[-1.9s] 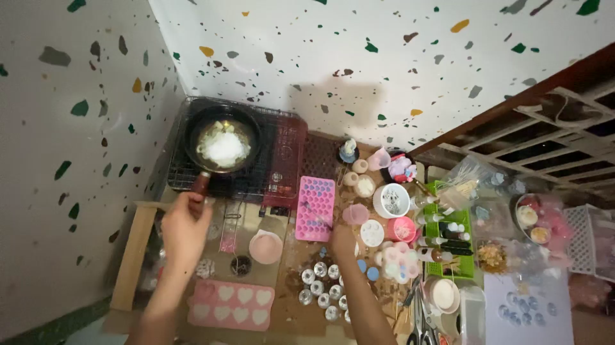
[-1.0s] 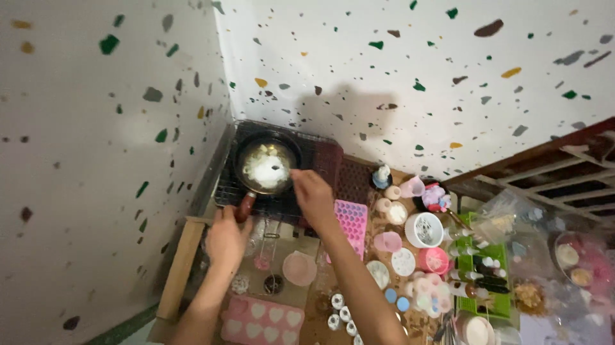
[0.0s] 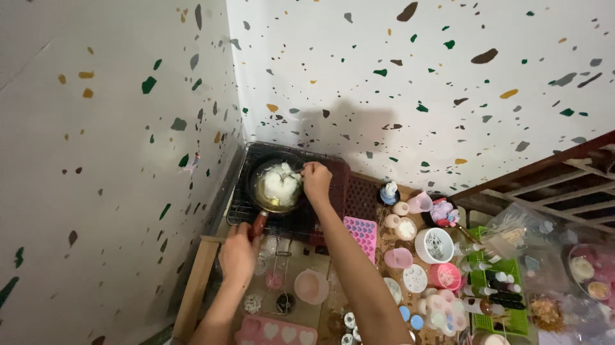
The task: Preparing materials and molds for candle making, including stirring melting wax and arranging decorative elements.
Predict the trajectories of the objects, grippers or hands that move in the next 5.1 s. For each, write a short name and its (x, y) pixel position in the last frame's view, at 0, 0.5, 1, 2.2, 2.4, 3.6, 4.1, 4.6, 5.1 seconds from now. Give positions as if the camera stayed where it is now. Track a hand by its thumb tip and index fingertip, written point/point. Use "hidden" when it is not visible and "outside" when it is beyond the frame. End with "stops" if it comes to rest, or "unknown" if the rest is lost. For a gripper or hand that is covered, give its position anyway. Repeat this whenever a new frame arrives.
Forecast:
small metal spoon: (293, 174) (290, 188) (277, 182) (285, 175) (278, 181) (285, 190) (299, 175) (287, 186) (299, 179)
right hand: (309, 166)/(303, 168) (297, 187)/(293, 192) (287, 189)/(280, 181) (294, 183)/(289, 178) (280, 189)/(277, 185) (291, 194)/(288, 192) (311, 183)/(309, 178) (297, 189)/(293, 184) (308, 188)/(308, 182)

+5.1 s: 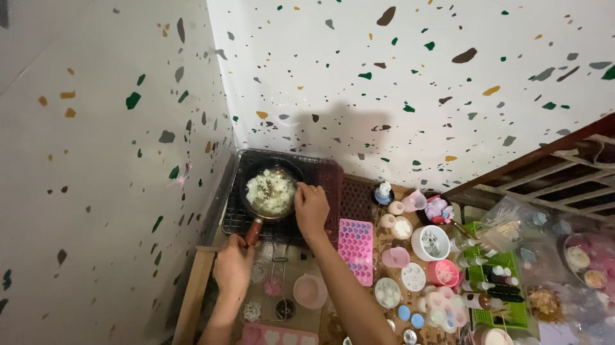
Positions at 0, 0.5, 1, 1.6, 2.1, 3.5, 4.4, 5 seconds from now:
small metal spoon: (289, 182) (267, 187) (293, 192) (284, 196) (283, 181) (297, 193) (282, 184) (268, 200)
right hand: (299, 190)/(299, 184) (273, 191)/(272, 186) (302, 196)/(302, 192) (290, 199)/(290, 195) (287, 189)/(287, 183) (307, 199)/(305, 193) (286, 192)/(286, 185) (273, 209)/(272, 201)

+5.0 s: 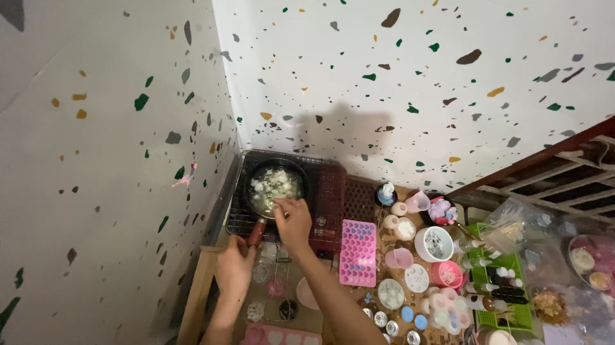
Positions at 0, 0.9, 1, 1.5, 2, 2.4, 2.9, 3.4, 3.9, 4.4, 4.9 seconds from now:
small metal spoon: (272, 199) (298, 197) (291, 201) (297, 195) (270, 198) (296, 195) (296, 220) (330, 299) stops
left hand: (250, 252)/(243, 247) (250, 254)/(242, 249) (251, 254)/(243, 250) (247, 260)/(241, 256) (244, 267)/(237, 262) (243, 277)/(236, 273) (253, 273)/(245, 265) (280, 265)/(274, 255) (327, 260)/(335, 253) (474, 322)/(483, 305) (499, 273)/(498, 261)
right hand: (277, 208)/(276, 201) (304, 204)/(306, 199) (297, 209)/(297, 203) (302, 203)/(303, 197) (277, 206)/(276, 199) (305, 199)/(305, 196) (304, 237)/(298, 228) (350, 308)/(350, 304) (372, 333)/(381, 312) (436, 285)/(430, 276) (512, 300)/(515, 296)

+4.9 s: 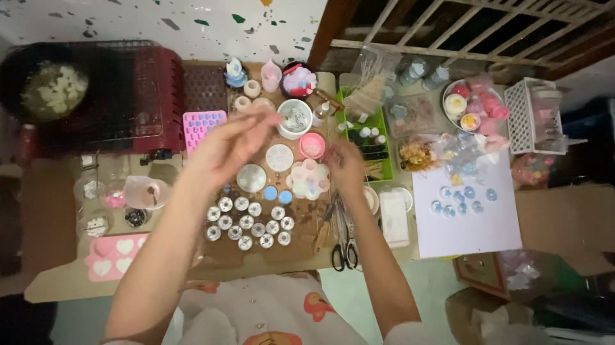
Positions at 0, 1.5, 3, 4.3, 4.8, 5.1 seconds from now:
left hand: (253, 121)/(263, 109) (203, 126)/(210, 117) (282, 117)/(280, 117) (287, 122)/(286, 121) (298, 110)/(300, 110) (302, 116)/(303, 114)
right hand: (327, 155)/(331, 151) (315, 236)/(318, 238) (322, 251)/(322, 243) (325, 260)/(326, 254) (326, 255)/(327, 251) (328, 251)/(329, 245)

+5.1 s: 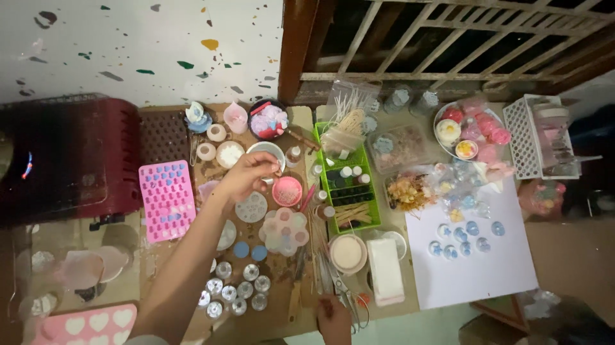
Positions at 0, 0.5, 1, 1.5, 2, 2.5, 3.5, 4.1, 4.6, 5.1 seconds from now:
white ribbed bowl of wicks: (266, 158) (266, 158) (266, 158) (266, 158) (266, 158) (267, 159) (284, 245) (278, 258) (289, 258) (279, 259)
thin candle wick: (319, 287) (319, 291) (309, 298) (315, 283) (316, 277) (313, 273) hidden hidden hidden hidden
left hand: (274, 167)/(275, 164) (267, 259)/(266, 251) (284, 291)/(283, 287) (267, 164)/(269, 158) (264, 158)/(262, 158) (263, 181)/(266, 135) (234, 288)/(251, 219) (244, 292)/(251, 227) (266, 284)/(259, 231) (254, 272)/(257, 233)
right hand: (320, 309)/(321, 300) (319, 305)/(323, 301) (312, 308)/(311, 299) (316, 300)/(317, 291) (318, 296)/(319, 286) (315, 293)/(315, 284) (306, 269)/(310, 232) (266, 298)/(256, 286) (257, 258)/(268, 262) (258, 258)/(264, 255)

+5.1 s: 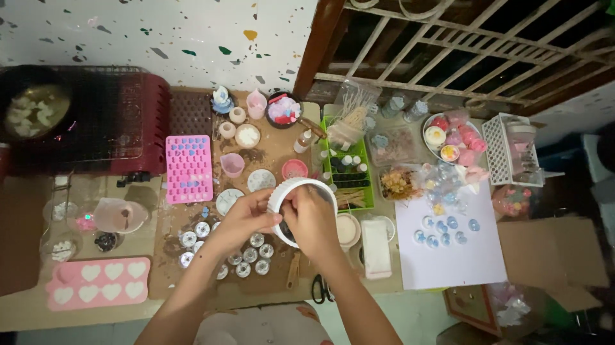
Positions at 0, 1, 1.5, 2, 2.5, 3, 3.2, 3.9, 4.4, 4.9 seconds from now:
white ribbed bowl of wicks: (303, 209) (275, 167) (274, 142) (272, 147) stops
thin candle wick: hidden (328, 223) (327, 252) (293, 222) (258, 200) (252, 201) (241, 203) (164, 253) (169, 259) (167, 263)
small metal wick tab: hidden hidden hidden hidden hidden hidden (110, 240) (180, 242) (185, 248) (183, 253)
left hand: (282, 218)/(282, 192) (264, 174)/(260, 175) (265, 147)/(263, 153) (254, 191)/(251, 188) (103, 248)/(101, 241) (111, 239)/(111, 235) (116, 242)/(114, 242) (168, 245)/(174, 232) (181, 257)/(183, 244) (181, 261)/(180, 252)
right hand: (286, 206)/(291, 204) (330, 232)/(330, 228) (330, 263)/(330, 258) (297, 230)/(296, 223) (262, 205)/(262, 199) (256, 208)/(256, 200) (243, 209)/(242, 204) (172, 262)/(170, 259) (179, 268)/(177, 267) (177, 270)/(173, 267)

